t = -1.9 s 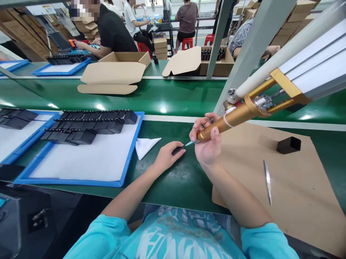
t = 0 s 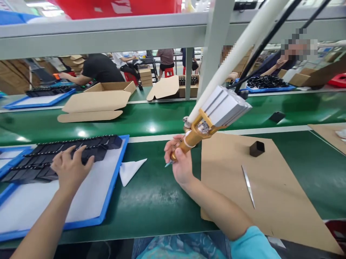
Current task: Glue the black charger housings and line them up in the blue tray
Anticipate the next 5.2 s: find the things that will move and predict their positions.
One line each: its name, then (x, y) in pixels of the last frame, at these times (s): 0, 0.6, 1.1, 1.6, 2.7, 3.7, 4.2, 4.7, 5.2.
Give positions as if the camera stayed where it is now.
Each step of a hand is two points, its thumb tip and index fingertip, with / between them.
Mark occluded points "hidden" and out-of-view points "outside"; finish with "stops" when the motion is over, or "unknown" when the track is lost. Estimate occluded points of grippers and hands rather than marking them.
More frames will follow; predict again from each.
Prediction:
gold pneumatic glue dispenser: (194, 137) (191, 137) (197, 132) (202, 128) (201, 129) (200, 134) stops
black charger housing: hidden hidden (163, 158) (163, 169) (159, 175) (155, 171) (162, 171) (164, 171) (157, 176)
right hand: (177, 148)/(175, 140) (177, 149)/(173, 139) (179, 143)/(178, 137) (183, 140)/(181, 134) (182, 142)/(180, 136) (183, 147)/(178, 142) (184, 151)/(178, 140) (182, 153)/(175, 144) (185, 148)/(178, 139)

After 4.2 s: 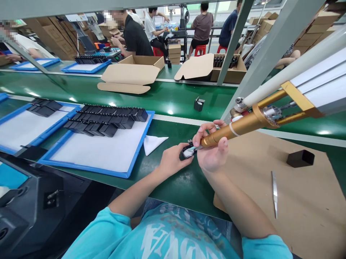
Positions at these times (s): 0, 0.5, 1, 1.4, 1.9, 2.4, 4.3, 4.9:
gold pneumatic glue dispenser: (249, 122) (249, 123) (247, 122) (247, 121) (248, 120) (248, 119) (253, 118) (237, 122)
black charger housing: (188, 152) (190, 152) (180, 155) (181, 154) (185, 157) (177, 154) (116, 129) (116, 129)
black charger housing: (199, 104) (199, 104) (199, 104) (199, 104) (199, 104) (199, 104) (172, 102) (186, 110)
black charger housing: hidden hidden hidden hidden (222, 111) (222, 111) (182, 102) (235, 134)
left hand: (191, 157)/(191, 146) (194, 157)/(192, 147) (183, 160)/(184, 149) (188, 156)/(190, 151) (190, 161)/(188, 153) (177, 146)/(180, 141) (171, 109)/(172, 100) unknown
right hand: (224, 136)/(215, 124) (222, 139)/(212, 127) (226, 134)/(215, 123) (226, 133)/(216, 122) (224, 132)/(215, 122) (225, 130)/(219, 120) (230, 125)/(224, 116) (219, 128)/(216, 119)

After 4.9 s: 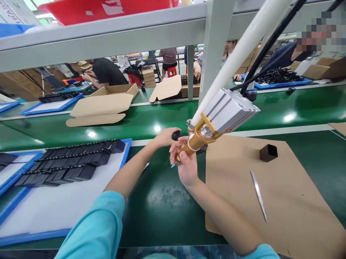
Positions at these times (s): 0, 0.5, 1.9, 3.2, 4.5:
gold pneumatic glue dispenser: (196, 142) (197, 139) (203, 140) (197, 147) (201, 139)
black charger housing: (158, 135) (173, 145) (159, 175) (163, 180) (164, 175)
right hand: (181, 152)/(179, 142) (182, 150)/(187, 144) (183, 154)/(181, 145) (181, 163)/(176, 149) (186, 153)/(183, 140)

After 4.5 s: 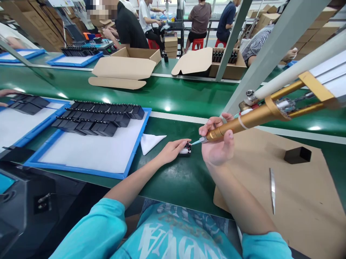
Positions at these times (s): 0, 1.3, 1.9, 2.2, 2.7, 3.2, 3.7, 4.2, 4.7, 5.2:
gold pneumatic glue dispenser: (254, 117) (253, 116) (253, 112) (259, 111) (265, 111) (269, 111) (257, 108) (257, 108) (253, 112) (252, 117)
black charger housing: (185, 148) (188, 149) (187, 147) (173, 144) (173, 136) (173, 129) stops
black charger housing: (245, 133) (245, 133) (245, 133) (245, 133) (245, 133) (215, 127) (193, 153) (193, 155) (187, 154) (180, 146)
left hand: (186, 142)/(191, 140) (192, 153)/(193, 148) (189, 148)/(189, 138) (171, 131)/(177, 128) (189, 128)/(188, 112) (210, 137)/(211, 122) (192, 151)/(196, 146) (185, 156)/(190, 142) (185, 155)/(188, 146) (184, 152)/(183, 140)
right hand: (229, 129)/(224, 116) (228, 125)/(225, 115) (229, 122)/(226, 114) (234, 120)/(232, 111) (230, 122)/(229, 102) (233, 121)/(231, 101) (222, 112)/(226, 100) (223, 112)/(227, 103) (218, 121)/(217, 113) (226, 128)/(218, 120)

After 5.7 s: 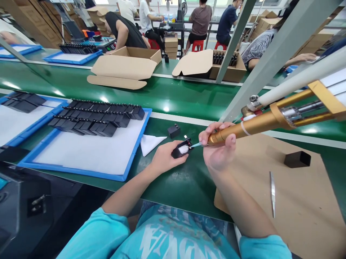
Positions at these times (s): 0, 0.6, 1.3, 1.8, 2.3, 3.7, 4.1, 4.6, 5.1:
gold pneumatic glue dispenser: (259, 123) (258, 123) (255, 127) (256, 124) (260, 117) stops
black charger housing: (182, 149) (185, 150) (186, 152) (183, 147) (186, 155) (188, 155) stops
left hand: (185, 155)/(185, 143) (189, 156)/(188, 144) (191, 156)/(190, 144) (183, 150)/(183, 141) (183, 153)/(176, 156) (185, 162)/(188, 161) stops
right hand: (231, 133)/(221, 128) (230, 137)/(222, 123) (228, 140)/(220, 125) (241, 137)/(225, 122) (247, 128)/(232, 115) (244, 125)/(232, 116) stops

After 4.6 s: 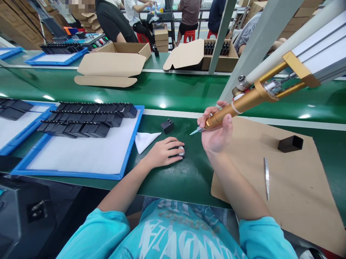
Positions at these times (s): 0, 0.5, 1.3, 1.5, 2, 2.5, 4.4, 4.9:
gold pneumatic glue dispenser: (247, 101) (247, 101) (245, 101) (245, 100) (247, 100) (245, 101) (235, 112) (246, 106)
black charger housing: (181, 151) (181, 150) (179, 144) (177, 144) (182, 146) (182, 147) hidden hidden
black charger housing: hidden hidden hidden hidden hidden hidden (183, 137) (175, 145)
left hand: (181, 157)/(185, 153) (181, 157)/(183, 153) (177, 136)/(183, 131) (184, 145)/(186, 140) (186, 146)/(186, 142) (185, 146)/(187, 144) (188, 141)/(188, 134) (177, 151)/(180, 140)
right hand: (230, 113)/(220, 105) (230, 113)/(219, 105) (228, 112)/(224, 106) (227, 112)/(223, 106) (227, 110)/(223, 105) (227, 110)/(222, 107) (214, 122)/(212, 113) (217, 116)/(216, 108)

